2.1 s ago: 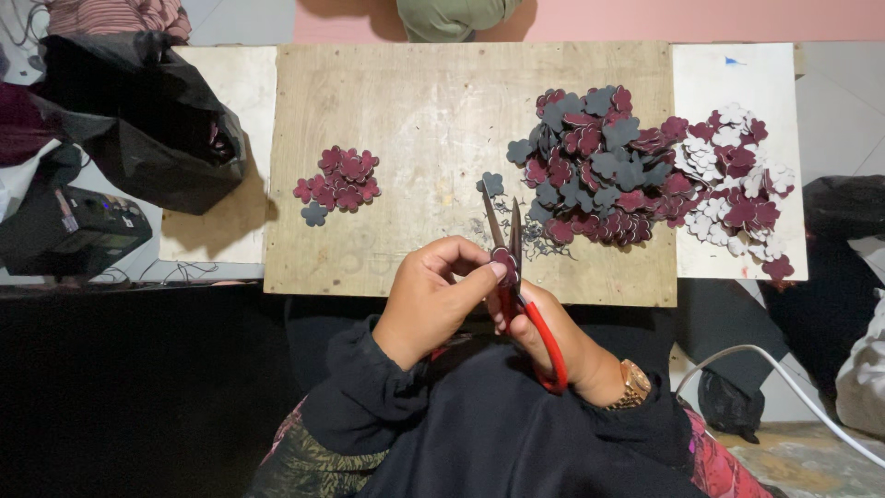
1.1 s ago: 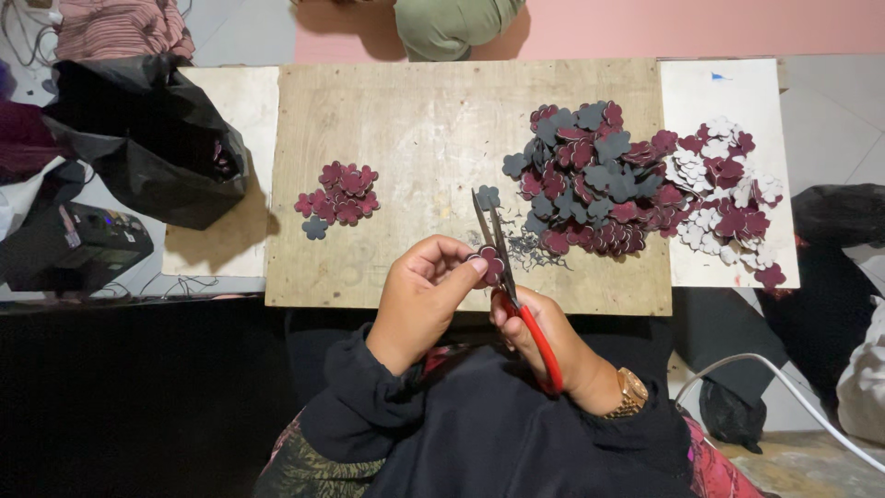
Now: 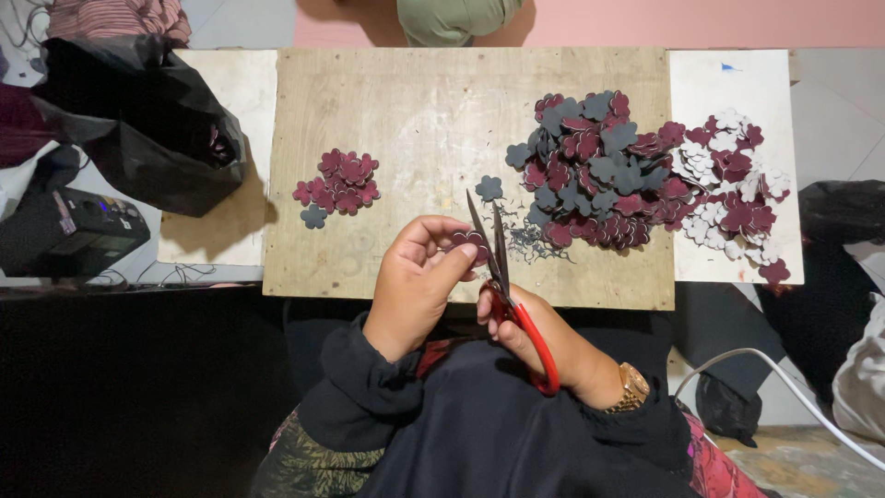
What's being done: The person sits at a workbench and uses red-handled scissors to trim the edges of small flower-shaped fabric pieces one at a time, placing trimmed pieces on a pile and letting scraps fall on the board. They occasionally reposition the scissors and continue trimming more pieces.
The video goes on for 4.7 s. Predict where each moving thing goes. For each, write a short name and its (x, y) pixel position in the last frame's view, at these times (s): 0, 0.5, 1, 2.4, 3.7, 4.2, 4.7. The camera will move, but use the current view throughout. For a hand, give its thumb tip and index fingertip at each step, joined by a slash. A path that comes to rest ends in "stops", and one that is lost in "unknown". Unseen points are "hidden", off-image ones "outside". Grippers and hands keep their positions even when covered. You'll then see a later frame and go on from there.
maroon fabric flower: (470, 248) (469, 250) (467, 248) (473, 252) (488, 260) (495, 267) (501, 276)
left hand: (469, 249)/(468, 230) (468, 254)/(451, 226) (468, 253)/(449, 225) (470, 263)/(439, 215) (483, 271)/(462, 231) (490, 278)/(487, 258) (494, 277)/(494, 271)
right hand: (500, 330)/(484, 316) (506, 330)/(489, 321) (507, 327)/(500, 329) (508, 341)/(491, 328) (513, 343)/(487, 326) (529, 341)/(488, 316) (527, 342)/(490, 325)

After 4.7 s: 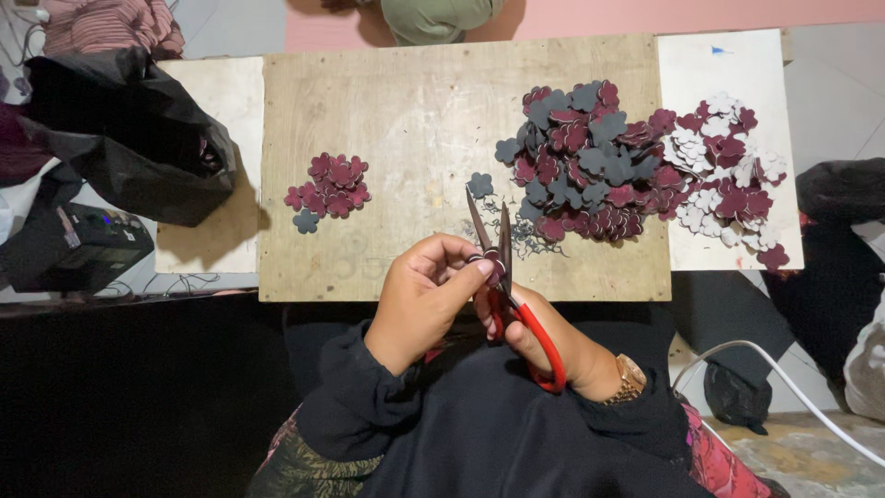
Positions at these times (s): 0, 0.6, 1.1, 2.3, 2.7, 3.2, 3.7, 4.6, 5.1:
red-handled scissors: (509, 296) (508, 289) (508, 288) (498, 292) (495, 293) (500, 289) (495, 292) (503, 288) (511, 278)
maroon fabric flower: (489, 267) (491, 261) (486, 257) (457, 258) (450, 255) (450, 247) (455, 259) (460, 254) (466, 234)
left hand: (482, 269)/(482, 263) (483, 266)/(483, 265) (474, 255)/(478, 252) (453, 249)/(454, 248) (447, 245)/(449, 244) (454, 248)/(459, 237) (455, 259)/(459, 250) (465, 265)/(466, 240) (463, 254)/(461, 222)
right hand: (515, 332)/(481, 317) (509, 319)/(485, 311) (509, 321)/(491, 316) (491, 314)/(496, 323) (487, 314)/(497, 325) (493, 315)/(489, 318) (483, 319)/(489, 322) (488, 317)/(493, 318) (504, 305)/(489, 300)

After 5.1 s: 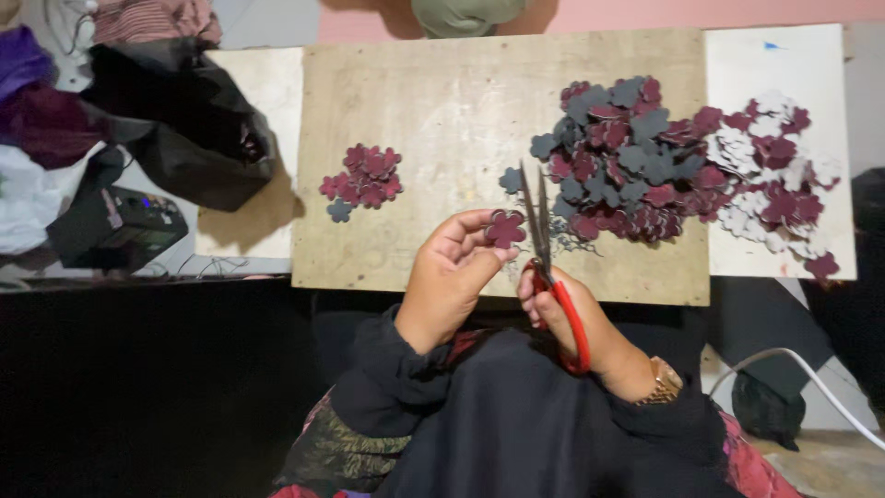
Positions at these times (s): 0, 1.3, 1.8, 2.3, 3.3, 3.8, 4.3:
red-handled scissors: (548, 274) (542, 289) (546, 283) (545, 283) (532, 290) (529, 297) (542, 285)
maroon fabric flower: (505, 228) (509, 241) (514, 237) (513, 237) (495, 238) (488, 243) (493, 234)
left hand: (502, 248)/(500, 216) (510, 246)/(499, 229) (517, 240)/(506, 228) (513, 239)/(502, 223) (491, 244)/(479, 214) (482, 252)/(475, 216) (487, 236)/(481, 226)
right hand: (540, 300)/(523, 295) (530, 327)/(515, 303) (537, 313)/(526, 303) (542, 313)/(527, 308) (535, 326)/(529, 324) (525, 334)/(532, 328) (549, 324)/(520, 311)

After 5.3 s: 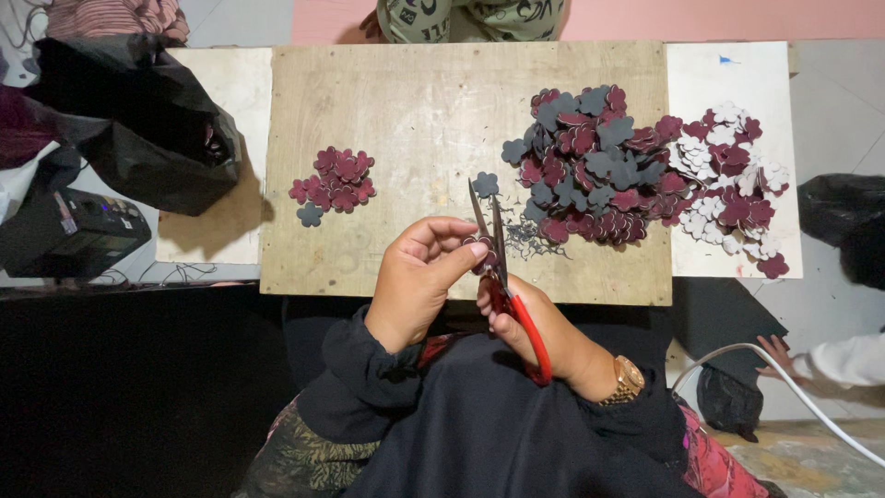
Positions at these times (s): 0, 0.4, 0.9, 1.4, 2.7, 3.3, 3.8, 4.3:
left hand: (476, 252)/(473, 235) (479, 253)/(472, 247) (485, 251)/(477, 252) (489, 248)/(478, 249) (487, 244)/(472, 231) (471, 243)/(458, 218) stops
right hand: (498, 324)/(483, 304) (501, 326)/(483, 306) (501, 321)/(486, 307) (503, 320)/(486, 307) (510, 311)/(493, 305) (498, 301)/(494, 307) (501, 319)/(489, 309) (503, 310)/(492, 312)

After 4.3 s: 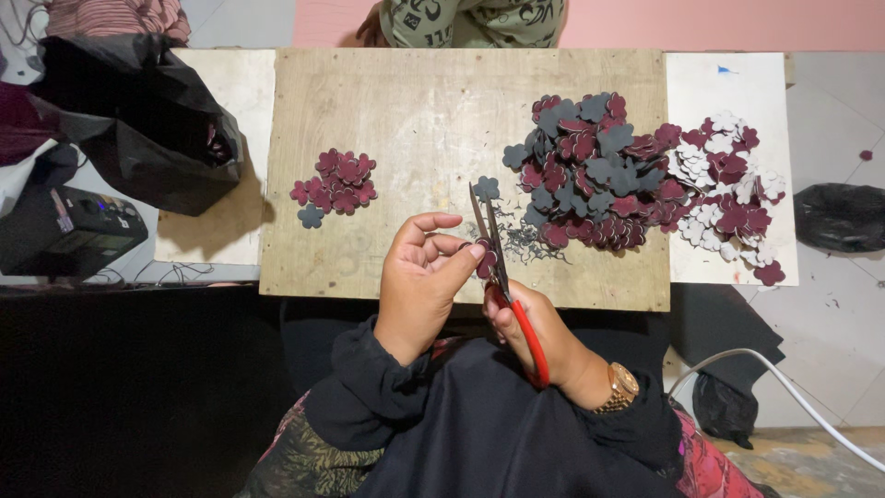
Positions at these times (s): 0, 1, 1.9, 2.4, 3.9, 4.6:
red-handled scissors: (505, 289) (499, 294) (494, 304) (493, 303) (498, 296) (505, 294)
maroon fabric flower: (483, 259) (453, 249) (454, 254) (453, 256) (453, 262) (462, 256)
left hand: (474, 252)/(459, 221) (460, 248)/(444, 209) (454, 259)/(432, 219) (455, 260)/(433, 224) (447, 255)/(453, 241) (466, 260)/(467, 248)
right hand: (502, 316)/(491, 318) (489, 315)/(495, 326) (494, 342)/(477, 320) (494, 338)/(491, 333) (497, 333)/(481, 324) (502, 330)/(478, 316)

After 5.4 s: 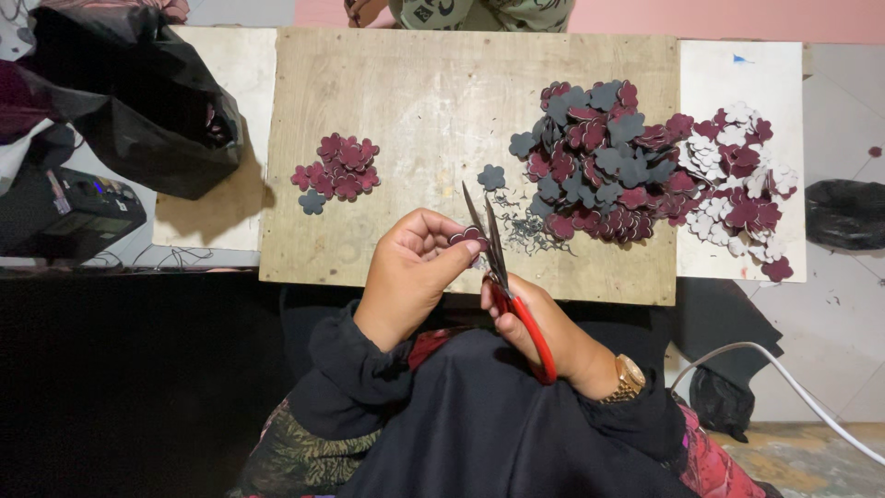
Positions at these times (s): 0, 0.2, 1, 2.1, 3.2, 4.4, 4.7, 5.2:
left hand: (470, 247)/(462, 236) (472, 246)/(462, 236) (474, 245)/(463, 226) (458, 246)/(440, 213) (454, 240)/(454, 220) (461, 241)/(448, 230) (473, 248)/(457, 241) (473, 246)/(457, 241)
right hand: (501, 323)/(488, 308) (503, 321)/(488, 308) (506, 318)/(497, 317) (496, 320)/(501, 324) (509, 316)/(482, 306) stops

